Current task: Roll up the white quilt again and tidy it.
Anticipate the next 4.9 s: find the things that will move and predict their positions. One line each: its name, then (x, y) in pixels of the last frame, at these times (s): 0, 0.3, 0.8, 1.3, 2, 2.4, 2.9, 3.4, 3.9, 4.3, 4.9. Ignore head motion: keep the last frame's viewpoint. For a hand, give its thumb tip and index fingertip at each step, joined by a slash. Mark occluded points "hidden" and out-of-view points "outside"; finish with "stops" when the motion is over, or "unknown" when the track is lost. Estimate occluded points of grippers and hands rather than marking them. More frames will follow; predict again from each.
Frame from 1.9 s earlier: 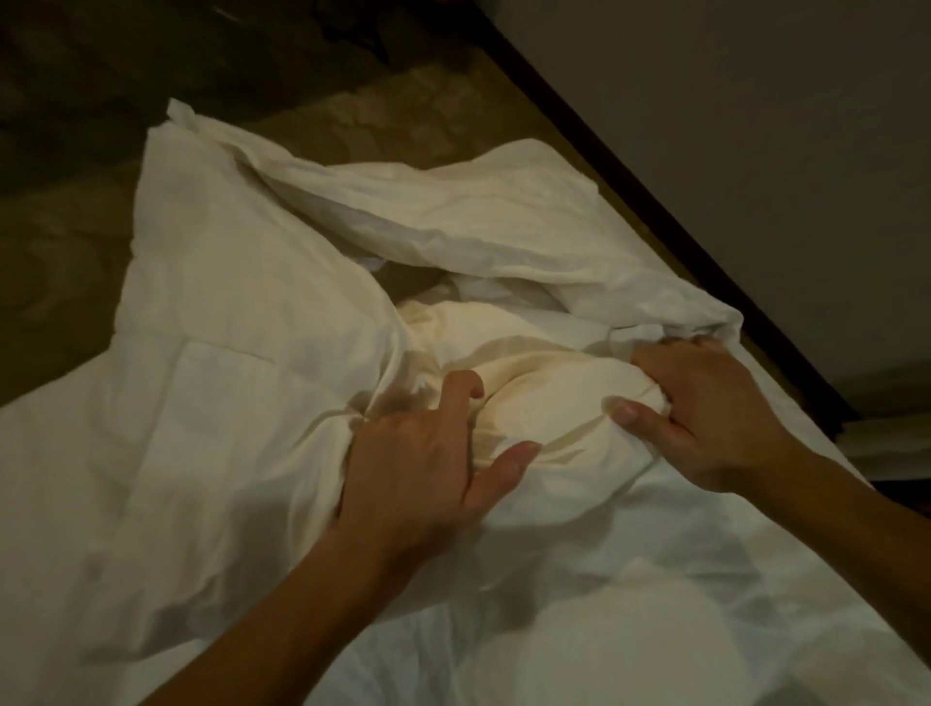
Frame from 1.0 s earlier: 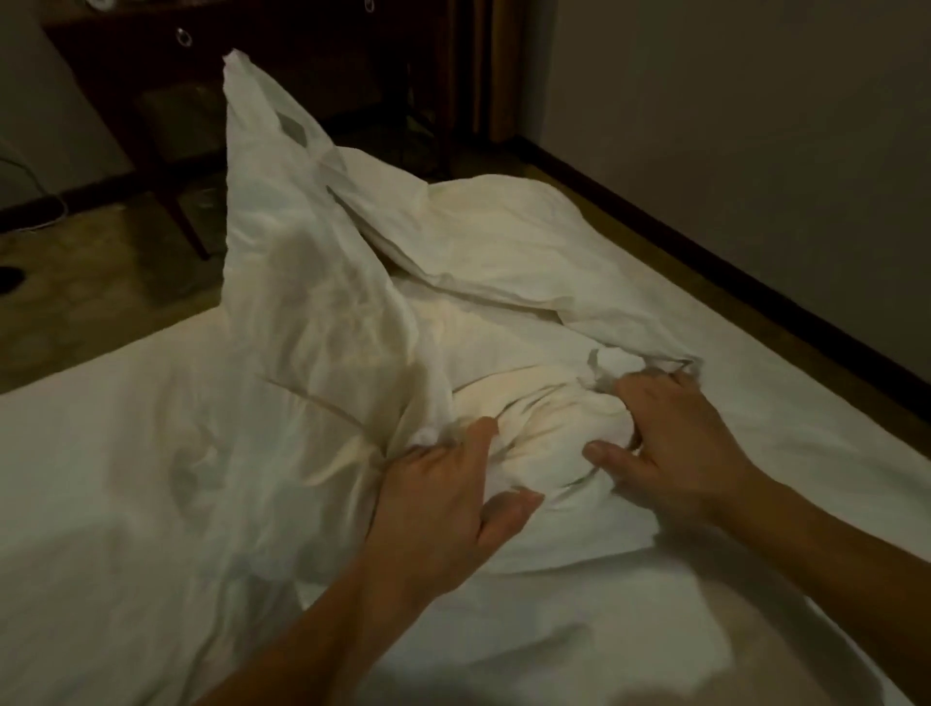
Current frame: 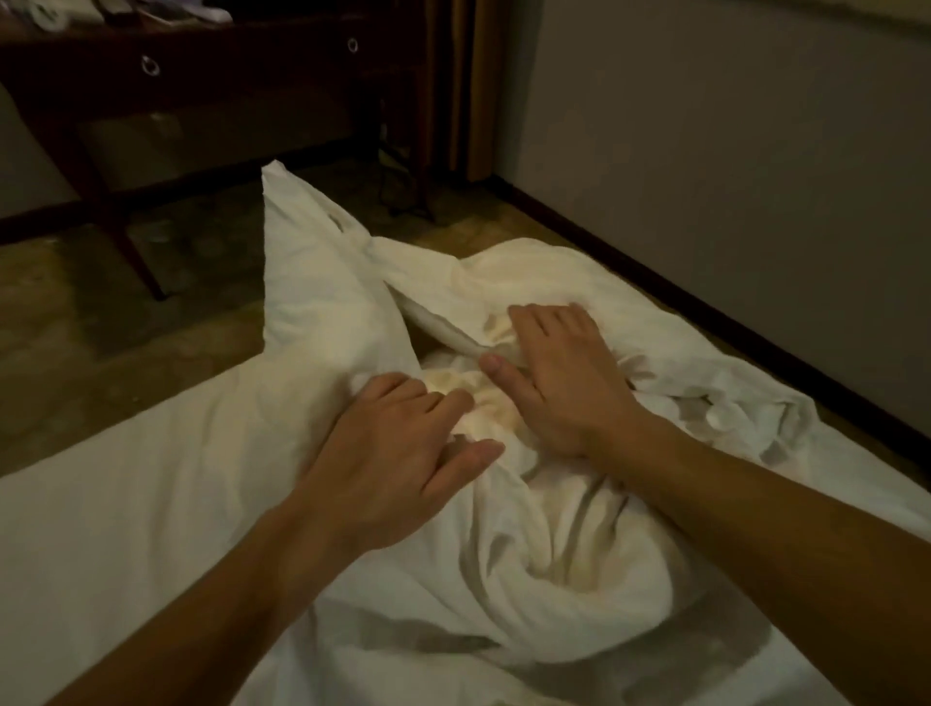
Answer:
white quilt: (502, 429) (482, 433) (552, 515) (615, 612) (582, 499) (591, 527) (633, 526) (645, 560) (668, 597) (605, 578) outside
left hand: (497, 422)/(471, 418) (486, 481)/(467, 483) outside/(575, 699) outside (677, 393)/(625, 365) (675, 512)/(622, 431) (777, 568)/(726, 485) (756, 460)/(669, 353) (878, 562)/(742, 452) (752, 592)/(672, 528) outside
right hand: (482, 355)/(501, 312) (541, 332)/(579, 344) (699, 393)/(734, 404) (776, 457)/(747, 417) (724, 390)/(704, 433) (713, 476)/(694, 489) (813, 497)/(807, 507) (762, 428)/(703, 381) (864, 469)/(805, 447) (766, 538)/(744, 517) outside

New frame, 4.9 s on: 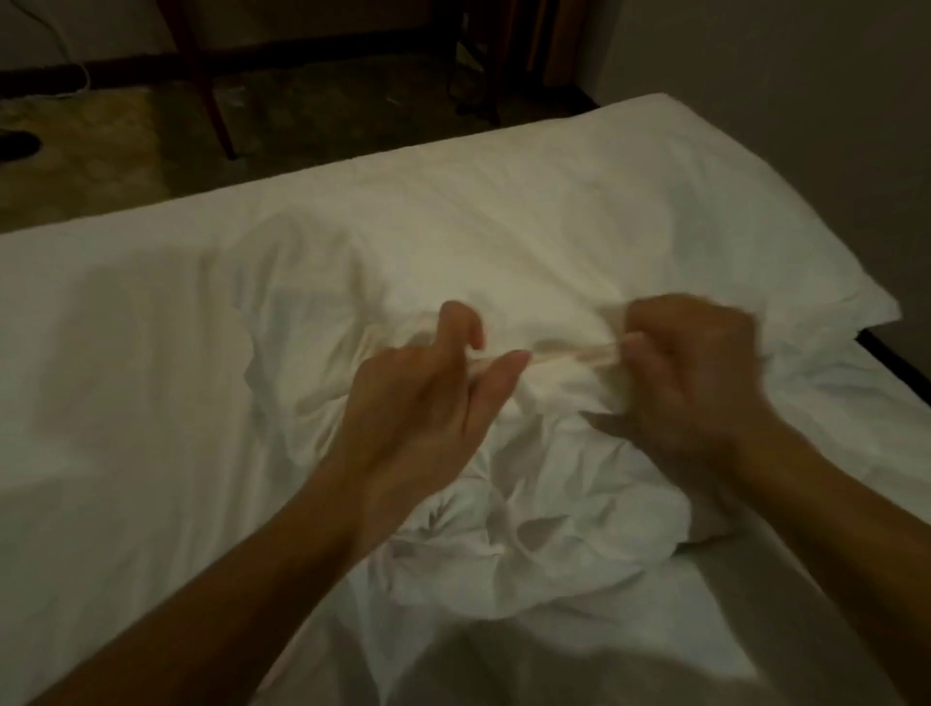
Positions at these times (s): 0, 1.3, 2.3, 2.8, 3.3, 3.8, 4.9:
white quilt: (531, 335) (559, 323) (537, 326) (531, 315) (547, 330) (495, 407) (518, 304)
left hand: (534, 344)/(490, 345) (595, 428)/(568, 344) (652, 397)/(605, 312) (603, 406)/(562, 331) (422, 518)/(344, 451) (617, 464)/(459, 356) (405, 193)/(357, 163)
right hand: (650, 307)/(647, 357) (635, 411)/(653, 351) (670, 370)/(688, 340) (673, 356)/(714, 325) (489, 502)/(487, 423) (657, 363)/(647, 328) (466, 224)/(485, 191)

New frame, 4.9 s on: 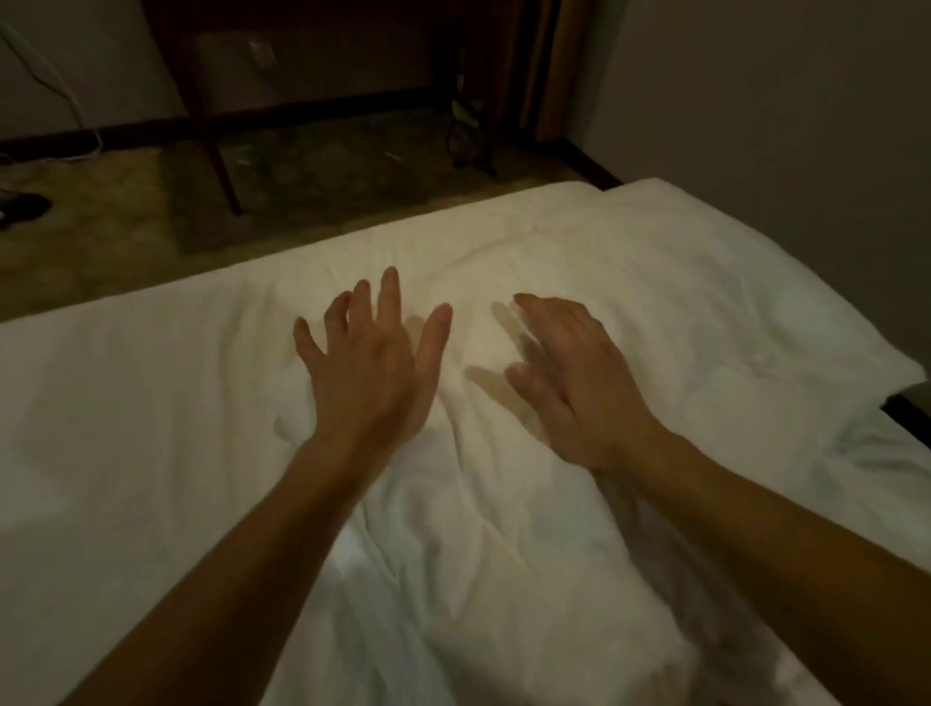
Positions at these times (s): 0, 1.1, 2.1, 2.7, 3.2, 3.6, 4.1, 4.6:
white quilt: (560, 415) (513, 347) outside outside hidden outside outside outside
left hand: (443, 306)/(389, 268) (422, 285)/(395, 294) unknown
right hand: (514, 351)/(519, 296) (503, 233)/(534, 225) outside outside unknown

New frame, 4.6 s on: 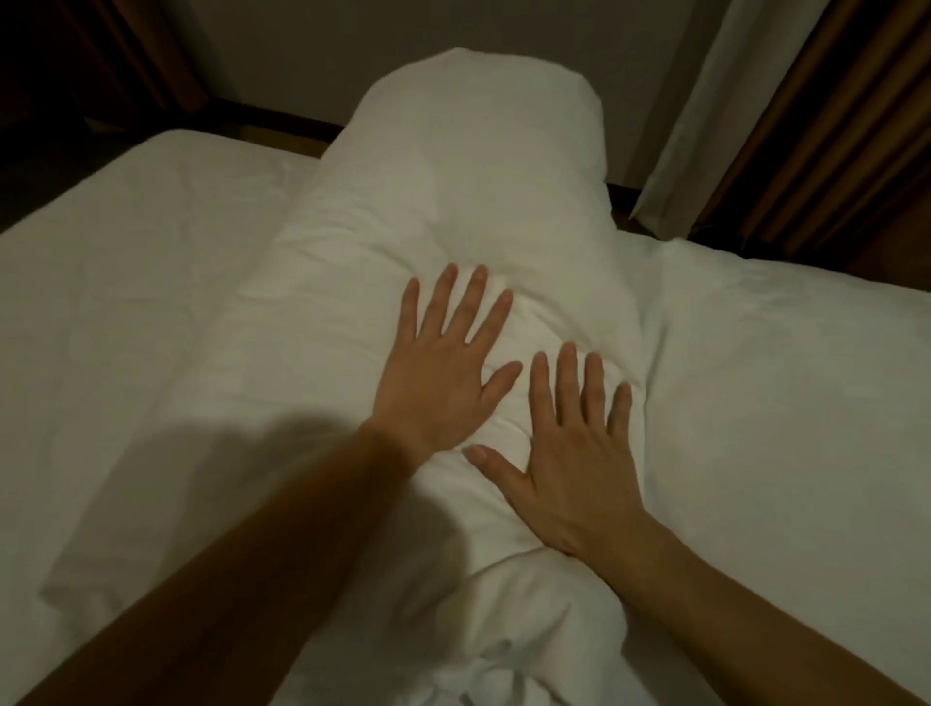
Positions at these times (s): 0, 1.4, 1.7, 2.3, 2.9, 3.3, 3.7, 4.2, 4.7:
white quilt: (415, 378) (458, 323) (455, 288) (459, 312) (390, 354) (317, 378) (304, 359) (299, 356) (683, 394)
left hand: (519, 360)/(500, 292) (546, 244)/(522, 196) (500, 173)/(485, 133) (495, 231)/(484, 193) (336, 294)/(324, 250) (201, 372)/(181, 357) (185, 405)/(209, 411) (176, 362)/(247, 333) (727, 453)/(609, 217)
right hand: (474, 441)/(542, 358) (562, 262)/(626, 248) (506, 162)/(549, 135) (500, 211)/(549, 203) (330, 339)/(409, 283) (179, 353)/(224, 296) (188, 394)/(257, 372) (190, 335)/(272, 299) (871, 362)/(649, 200)

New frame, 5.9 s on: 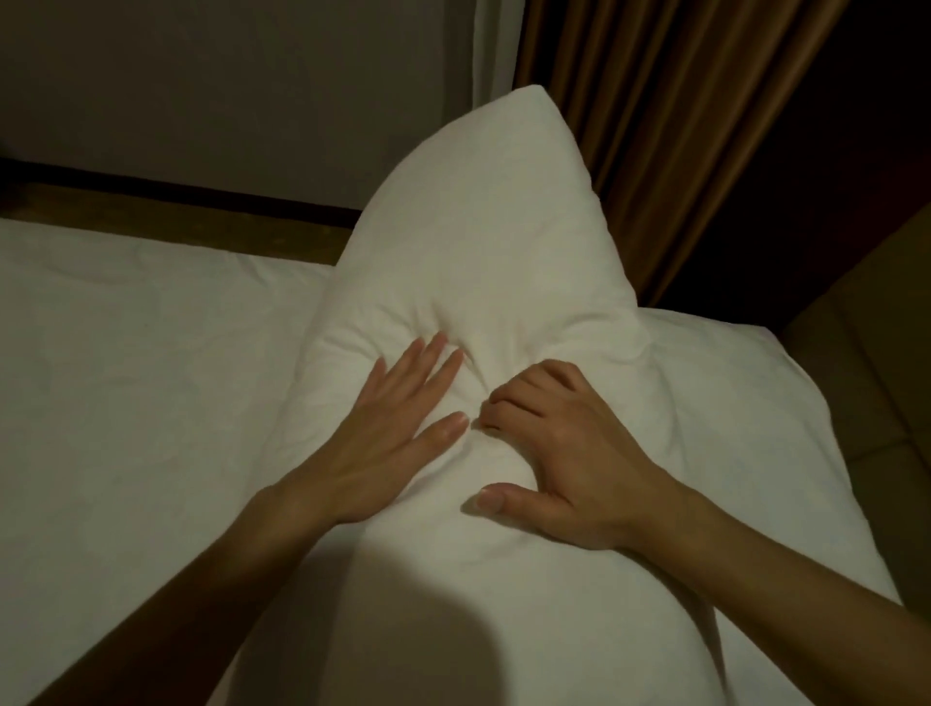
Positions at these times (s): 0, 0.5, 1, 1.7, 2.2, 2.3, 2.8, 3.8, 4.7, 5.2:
white quilt: (473, 415) (434, 390) (459, 377) (672, 440) (755, 480) (708, 476) (661, 510) (573, 484) (224, 472) (200, 504)
left hand: (465, 426)/(465, 350) (421, 431)/(438, 354) (487, 423)/(491, 358) (643, 405)/(630, 338) (793, 474)/(763, 398) (791, 481)/(761, 400) (509, 509)/(452, 436) (475, 533)/(430, 514) (69, 515)/(82, 501) (14, 565)/(59, 528)
right hand: (467, 479)/(487, 438) (464, 468)/(475, 404) (518, 443)/(527, 428) (885, 394)/(901, 450) outside/(898, 481) (922, 568)/(836, 450) (750, 561)/(745, 459) (428, 483)/(460, 438) (24, 443)/(110, 378) (15, 519)/(84, 440)

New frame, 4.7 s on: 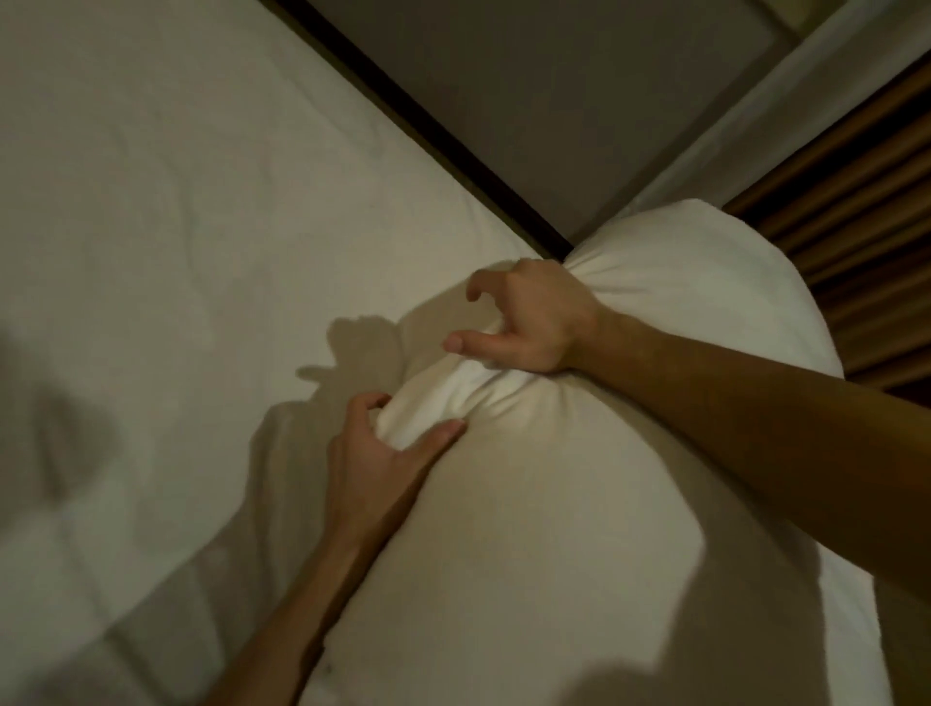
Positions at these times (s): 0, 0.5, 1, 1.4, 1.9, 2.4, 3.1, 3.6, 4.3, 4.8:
white quilt: (618, 473) (521, 466) (593, 534) (716, 663) (696, 657) (634, 570) (669, 591) outside (777, 605) (762, 577)
left hand: (456, 424)/(397, 391) (346, 426)/(315, 385) (578, 568)/(560, 435) outside/(747, 575) outside/(758, 638) (786, 646)/(698, 570) (757, 654)/(713, 581) outside (844, 607)/(846, 555) (846, 622)/(825, 547)
right hand: (445, 331)/(465, 289) (362, 382)/(376, 317) (639, 583)/(662, 472) outside/(776, 605) outside outside outside outside outside/(891, 700) outside/(824, 693)

